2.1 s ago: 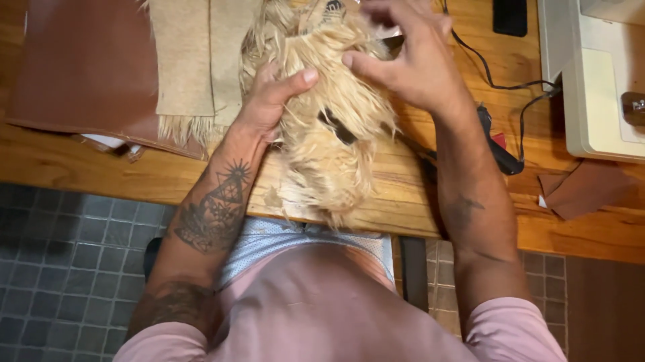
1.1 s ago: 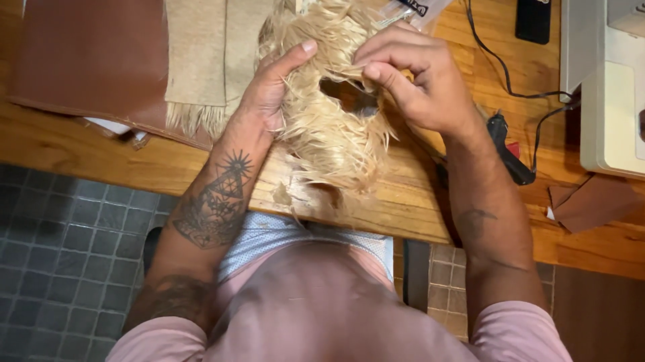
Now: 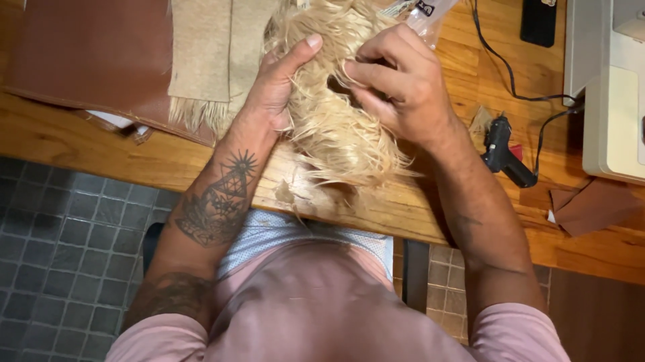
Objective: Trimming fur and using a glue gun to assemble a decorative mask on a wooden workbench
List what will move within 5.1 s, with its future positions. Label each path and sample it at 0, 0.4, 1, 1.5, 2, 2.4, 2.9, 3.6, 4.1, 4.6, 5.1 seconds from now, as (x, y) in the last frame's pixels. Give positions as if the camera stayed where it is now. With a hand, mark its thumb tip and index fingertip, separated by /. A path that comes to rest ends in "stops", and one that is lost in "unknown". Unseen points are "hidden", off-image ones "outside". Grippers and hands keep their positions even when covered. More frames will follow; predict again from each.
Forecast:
blond fur-covered mask: (338, 93) (338, 95) (336, 87) (340, 89) (339, 90) (338, 91) (339, 92) (341, 91) (336, 99) (332, 99) (336, 107)
left hand: (319, 44)/(325, 29) (323, 50)/(330, 33) (301, 31)/(274, 8) (296, 36)/(294, 23) (289, 36)/(297, 31) (307, 28)/(298, 13) (298, 30)/(259, 13) (303, 22)/(293, 10) (305, 20)/outside (262, 28)/(294, 20) (317, 40)/(307, 23)
right hand: (343, 76)/(349, 67) (341, 81)/(344, 71) (362, 64)/(356, 58) (373, 48)/(357, 48) (357, 69)/(349, 60) (356, 64)/(356, 61) (359, 60)/(356, 57) (350, 91)/(354, 65) (348, 86)/(349, 77) (348, 97)/(355, 90) (357, 105)/(367, 98)

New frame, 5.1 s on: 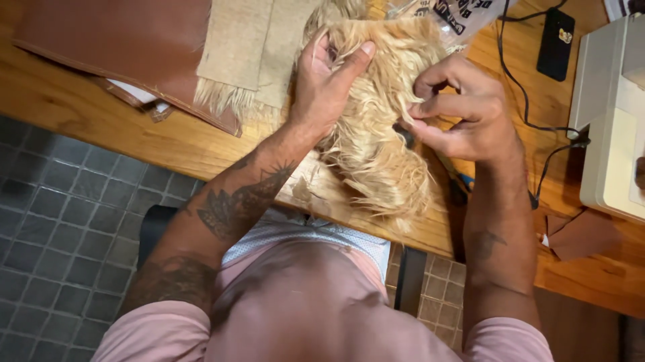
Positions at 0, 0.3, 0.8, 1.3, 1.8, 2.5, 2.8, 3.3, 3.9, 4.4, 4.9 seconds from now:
blond fur-covered mask: (378, 116) (380, 120) (383, 124) (384, 124) (386, 123) (399, 137) (402, 141) (404, 142) (402, 147) (403, 153) (400, 158)
left hand: (370, 47)/(360, 27) (377, 57)/(366, 33) (383, 60)/(365, 30) (383, 67)/(378, 29) (388, 75)/(380, 25) (398, 82)/(386, 69) (405, 117)/(394, 81) (404, 98)/(389, 91) (397, 101)/(380, 94) (396, 104)/(376, 92) (417, 128)/(420, 103)
right hand: (402, 117)/(413, 112) (403, 135)/(417, 132) (413, 117)/(419, 110) (396, 151)/(411, 86) (432, 140)/(441, 124) (438, 90)/(465, 55) (445, 95)/(466, 87) (438, 91)/(462, 87) (430, 92)/(459, 88) (432, 98)/(456, 64) (425, 95)/(471, 24)

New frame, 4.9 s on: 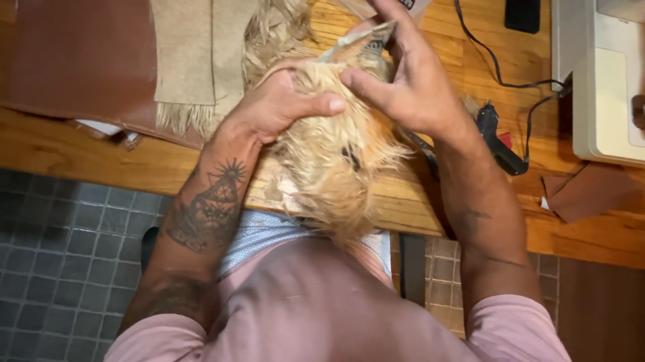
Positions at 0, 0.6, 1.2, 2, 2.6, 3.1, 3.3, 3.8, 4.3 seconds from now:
blond fur-covered mask: (338, 141) (316, 101) (320, 100) (327, 108) (321, 114) (318, 113) (319, 116) stops
left hand: (344, 107)/(348, 83) (298, 46)/(313, 33) (299, 51)/(310, 46) (322, 94)/(327, 38) (319, 108)/(313, 80) (310, 84)/(306, 84) (311, 93)/(304, 83) (311, 93)/(303, 83) (305, 78)/(296, 84)
right hand: (345, 73)/outside (333, 91)/(323, 70) (324, 89)/(330, 79) (317, 97)/(316, 78) (321, 80)/(321, 80) (327, 101)/(326, 72) (329, 94)/(333, 81) (332, 85)/(335, 79) (335, 79)/(335, 69)

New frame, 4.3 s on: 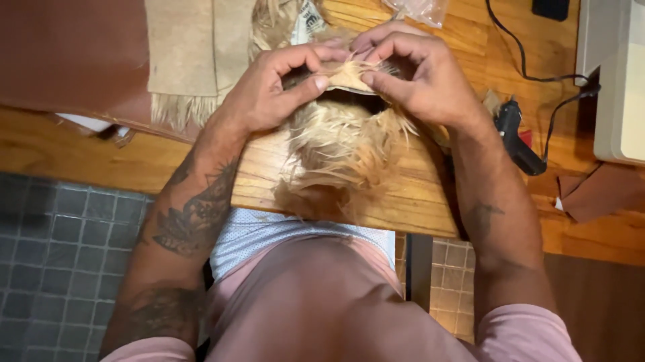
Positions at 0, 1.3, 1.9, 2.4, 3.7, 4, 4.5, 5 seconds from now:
left hand: (329, 79)/(318, 85) (309, 56)/(305, 74) (322, 71)/(312, 78) (316, 78)/(338, 84) (342, 93)/(329, 71) (339, 96)/(331, 67) (338, 95)/(330, 70) (334, 92)/(348, 74)
right hand: (361, 79)/(362, 68) (372, 79)/(355, 74) (372, 90)/(362, 86) (376, 78)/(372, 72) (333, 92)/(353, 73) (351, 61)/(363, 54) (352, 74)/(365, 62) (364, 75)/(365, 66)

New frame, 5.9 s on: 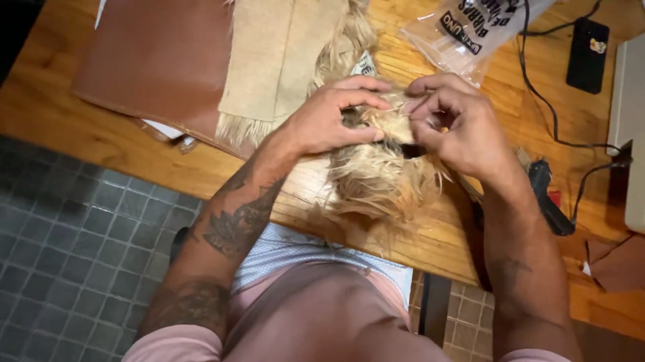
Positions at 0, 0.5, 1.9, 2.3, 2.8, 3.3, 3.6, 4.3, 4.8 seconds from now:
left hand: (379, 134)/(388, 112) (378, 135)/(388, 111) (379, 134)/(404, 121) (381, 135)/(405, 121) (379, 135)/(404, 118) (376, 139)/(406, 120) (390, 142)/(400, 121) stops
right hand: (413, 124)/(417, 123) (404, 122)/(407, 121) (407, 158)/(404, 145) (454, 125)/(440, 138) (416, 150)/(413, 134) (400, 138)/(409, 125) (398, 145)/(411, 124) (413, 125)/(405, 114) (417, 114)/(413, 110)

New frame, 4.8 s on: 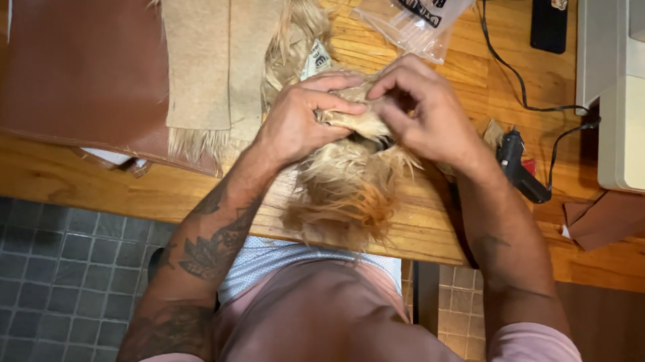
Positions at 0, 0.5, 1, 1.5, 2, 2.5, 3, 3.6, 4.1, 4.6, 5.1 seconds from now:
blond fur-covered mask: (350, 153) (352, 153) (346, 153) (343, 159) (344, 162) (340, 163) (334, 159) (344, 163) stops
blue-handled scissors: hidden hidden hidden hidden hidden (445, 173) (443, 182) (464, 173) (444, 175) (440, 145) (425, 183)
left hand: (357, 134)/(363, 108) (357, 138)/(364, 108) (359, 133)/(364, 107) (349, 149)/(366, 77) (352, 143)/(347, 131) (329, 133)/(336, 138) (319, 131)/(318, 123) (320, 134)/(327, 125) (318, 131)/(337, 121) (339, 123)/(338, 91) (342, 139)/(344, 95)
right hand: (380, 103)/(375, 98) (377, 100)/(391, 100) (357, 129)/(365, 117) (376, 111)/(366, 108) (382, 115)/(370, 110) (467, 194)/(458, 174) (465, 205)/(453, 171) (472, 196)/(468, 162) (454, 200)/(444, 159) (452, 179)/(421, 136) (456, 208)/(414, 172)

